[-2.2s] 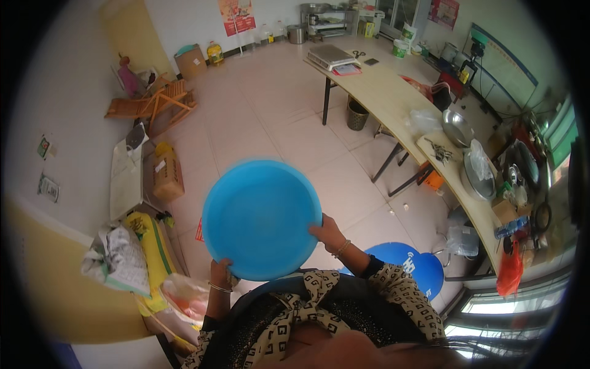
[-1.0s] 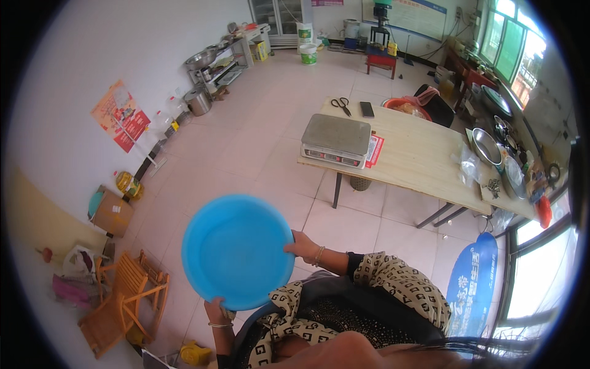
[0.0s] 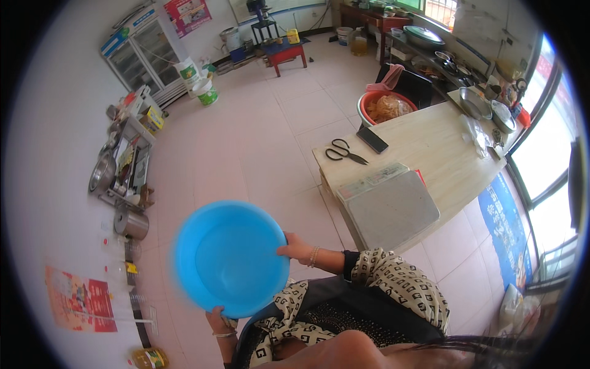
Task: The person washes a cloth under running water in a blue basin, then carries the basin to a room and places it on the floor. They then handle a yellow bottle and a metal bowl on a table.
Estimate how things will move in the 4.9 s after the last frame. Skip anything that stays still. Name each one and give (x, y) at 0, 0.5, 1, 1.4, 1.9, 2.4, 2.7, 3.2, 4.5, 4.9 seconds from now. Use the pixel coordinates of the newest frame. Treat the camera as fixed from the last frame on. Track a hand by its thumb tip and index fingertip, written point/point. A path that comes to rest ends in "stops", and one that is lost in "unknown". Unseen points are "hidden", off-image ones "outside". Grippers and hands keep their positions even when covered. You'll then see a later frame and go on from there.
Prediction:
blue plastic basin: (231, 259) (236, 144) (251, 89) (233, 77) (168, 107) (115, 177) (101, 229) (91, 285) (125, 335) (135, 333)
yellow and green cloth: hidden hidden (223, 119) (218, 103) (176, 128) (129, 187) (113, 227) (100, 279) (135, 334) (145, 333)
left hand: (220, 309)/(216, 301) (207, 170)/(208, 169) (226, 109)/(229, 109) (217, 96)/(220, 95) (165, 126)/(165, 128) (119, 190)/(118, 193) (106, 233)/(106, 237) (96, 286)/(98, 289) (135, 337)/(137, 337) (145, 335)/(147, 336)
right hand: (277, 251)/(272, 239) (267, 146)/(269, 141) (274, 92)/(276, 91) (259, 73)/(260, 72) (188, 90)/(185, 92) (124, 152)/(122, 156) (98, 200)/(99, 206) (78, 260)/(81, 265) (117, 318)/(119, 320) (128, 316)/(130, 317)

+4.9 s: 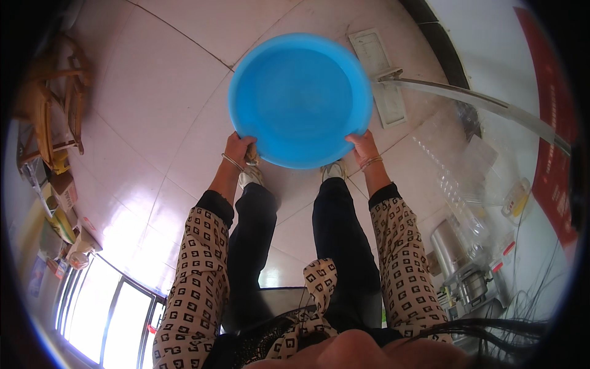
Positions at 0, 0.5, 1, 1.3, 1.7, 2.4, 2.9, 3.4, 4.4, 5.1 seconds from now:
blue plastic basin: (301, 101) (299, 96) (269, 97) stops
yellow and green cloth: (252, 152) (252, 145) (205, 208) (150, 310) outside outside outside (163, 346) (214, 358) (219, 357)
left hand: (255, 137)/(254, 133) (255, 128)/(254, 126) (192, 177)/(199, 193) (114, 268)/(139, 289) outside/(111, 364) (152, 368)/(148, 364) outside (208, 355)/(202, 354) (218, 362)/(220, 361) (237, 353)/(238, 351)
right hand: (347, 136)/(346, 126) (341, 130)/(342, 122) (335, 193)/(336, 184) (168, 332)/(162, 314) outside outside outside (162, 349)/(162, 347) (212, 357)/(214, 355) (219, 358)/(219, 357)

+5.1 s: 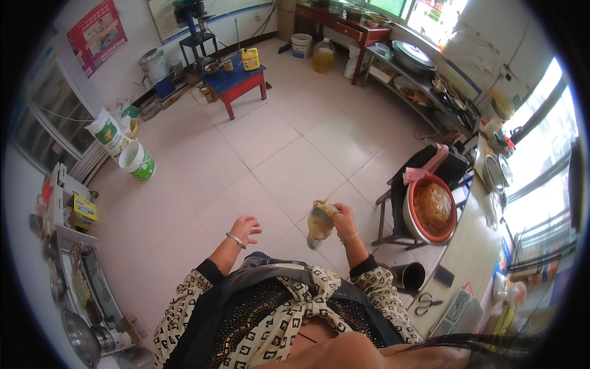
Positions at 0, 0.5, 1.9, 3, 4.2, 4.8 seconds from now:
yellow and green cloth: (320, 222) (276, 132) (230, 63) (217, 71) (233, 64) (222, 67)
small metal cup with brush: (228, 65) (228, 65) (228, 65) (228, 65) (227, 67) (216, 83)
left hand: (258, 223)/(257, 221) (278, 123)/(293, 132) (221, 79)/(223, 84) (213, 98)/(215, 101) (227, 70)/(229, 64) (216, 84)/(215, 81)
right hand: (326, 210)/(324, 211) (277, 130)/(273, 132) (236, 76)/(234, 79) (213, 87)/(210, 84) (236, 82)/(235, 79) (220, 88)/(216, 88)

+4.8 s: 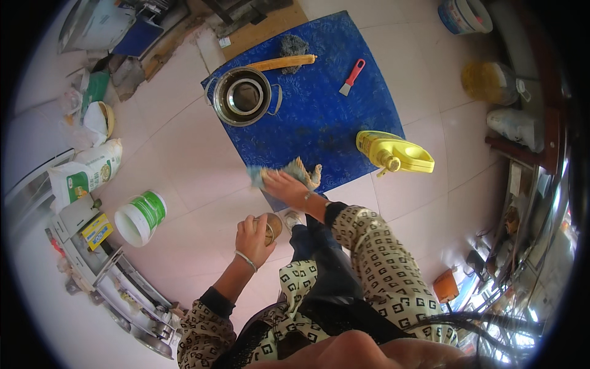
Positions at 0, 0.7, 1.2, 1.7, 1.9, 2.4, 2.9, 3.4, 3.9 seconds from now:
yellow and green cloth: (289, 176) (322, 155) (335, 168) (301, 157) (346, 179) (381, 99) (376, 201) (319, 168) (316, 165)
yellow detergent bottle: (395, 153) (395, 153) (395, 153) (403, 150) (382, 163) (275, 196) (279, 190) (280, 186) (280, 193)
small metal cup with brush: (269, 227) (260, 142) (254, 144) stops
left hand: (272, 242)/(266, 215) (264, 156)/(259, 126) (318, 176)/(320, 149) (398, 162)/(405, 151) (361, 176)/(366, 164) (273, 218)/(262, 211) (280, 200)/(267, 194) (274, 186)/(261, 177) (336, 263)/(343, 245)
right hand: (278, 184)/(264, 176) (329, 171)/(324, 154) (340, 184)/(336, 169) (299, 182)/(297, 167) (325, 189)/(317, 179) (381, 115)/(384, 98) (385, 191)/(384, 188) (317, 217)/(319, 201) (391, 233)/(390, 233)

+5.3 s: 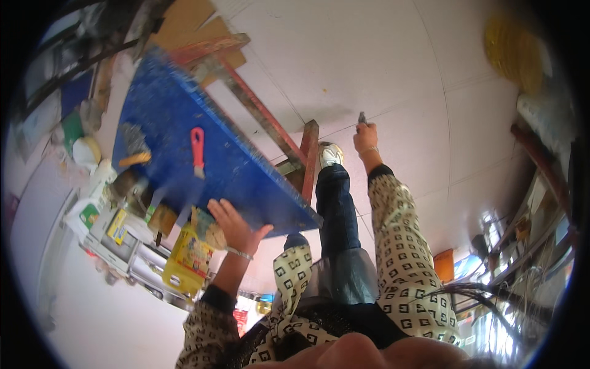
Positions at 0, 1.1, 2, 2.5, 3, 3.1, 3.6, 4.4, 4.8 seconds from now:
yellow and green cloth: (208, 229) (234, 210) (218, 248) (220, 238) stops
two-handled metal bowl: (129, 189) (129, 189) (129, 189) (129, 189) (129, 189) (129, 189) (136, 191) (124, 287) outside
dark gray scouring rag: (362, 119) (215, 216) (215, 216) (215, 216) (215, 216) (215, 216) (215, 216) (215, 216) hidden
left hand: (270, 227)/(224, 199) (225, 212)/(222, 204) (248, 277)/(243, 269) (181, 279)/(181, 276) (144, 203)/(148, 197) (135, 184)/(138, 175) (128, 164)/(139, 159) (101, 250)/(108, 236) (221, 368)/(215, 360)
right hand: (359, 133)/(358, 128) (332, 260)/(333, 250) (344, 301)/(344, 295) (335, 287)/(334, 282) (283, 303)/(284, 300) (280, 301)/(283, 298) (268, 301)/(270, 297) (274, 292)/(274, 288) (288, 278)/(285, 275)

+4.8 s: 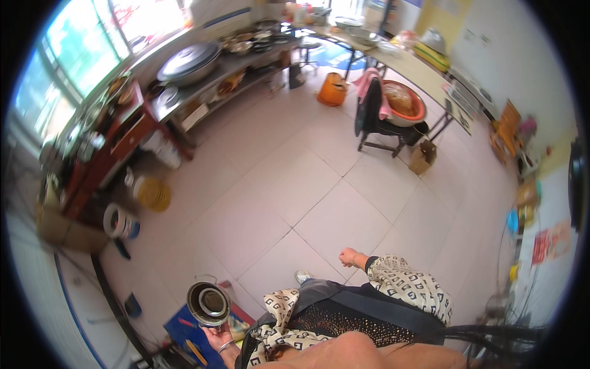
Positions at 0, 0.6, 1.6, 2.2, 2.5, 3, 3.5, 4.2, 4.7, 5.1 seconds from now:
two-handled metal bowl: (208, 304) (237, 211) (388, 100) (411, 77) (406, 70) (399, 63) (402, 58) stops
black smartphone: hidden (445, 99) (445, 99) (445, 99) (445, 99) (445, 99) (442, 93) (425, 71) stops
stacked red and metal basins of noodles: (401, 101) (401, 101) (401, 101) (401, 101) (401, 101) (401, 101) (401, 101) (388, 107) (387, 112) (383, 115)
left hand: (199, 327)/(211, 331) (204, 221)/(211, 227) (358, 99)/(363, 104) (394, 76)/(396, 78) (388, 70)/(391, 72) (380, 65)/(385, 67) (379, 72)/(384, 78) (381, 113)/(378, 114) (357, 95)/(354, 93) (360, 93)/(354, 91)
right hand: (340, 259)/(340, 262) (348, 287)/(348, 293) (401, 235)/(398, 236) (412, 209)/(410, 213) (434, 175)/(432, 178) (439, 140)/(437, 142) (436, 109)/(442, 102) (413, 117)/(415, 123) (417, 120)/(416, 126) (415, 127)/(413, 131)

